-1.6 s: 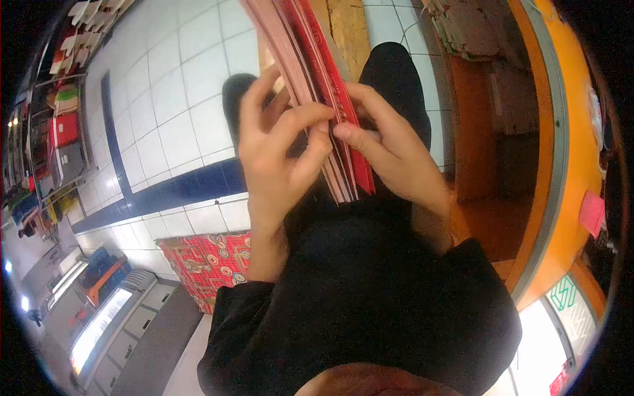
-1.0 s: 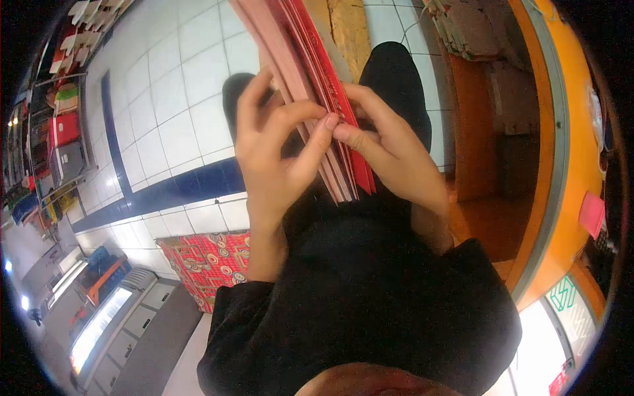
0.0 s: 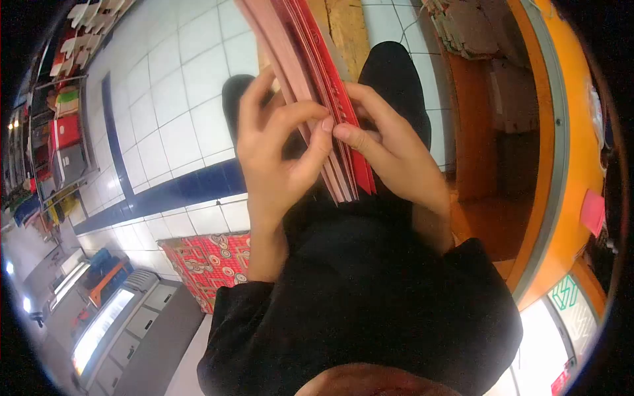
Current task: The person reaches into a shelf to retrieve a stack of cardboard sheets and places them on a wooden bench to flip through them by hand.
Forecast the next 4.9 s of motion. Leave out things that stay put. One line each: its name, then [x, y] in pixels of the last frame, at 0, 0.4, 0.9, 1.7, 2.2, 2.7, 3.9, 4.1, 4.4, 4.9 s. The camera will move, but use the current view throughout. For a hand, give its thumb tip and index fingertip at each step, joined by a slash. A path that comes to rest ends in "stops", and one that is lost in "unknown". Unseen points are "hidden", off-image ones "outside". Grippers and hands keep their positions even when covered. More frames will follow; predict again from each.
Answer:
stack of red and white cardboard sheets: [311, 86] [311, 86] [310, 88] [309, 89] [308, 89] [307, 89] [305, 90] [304, 90] [299, 91] [265, 108]
left hand: [323, 118]/[318, 104] [324, 122]/[315, 106] [318, 123]/[318, 108] [326, 120]/[314, 108] [320, 119]/[311, 106] [325, 117]/[310, 106] [317, 119]/[310, 108] [317, 119]/[308, 106] [312, 122]/[303, 110] [236, 134]/[179, 139]
right hand: [338, 126]/[330, 88] [336, 127]/[330, 85] [334, 129]/[328, 87] [337, 124]/[328, 87] [333, 128]/[326, 85] [332, 128]/[326, 86] [330, 131]/[322, 87] [328, 131]/[320, 87] [324, 134]/[315, 92] [261, 178]/[250, 135]

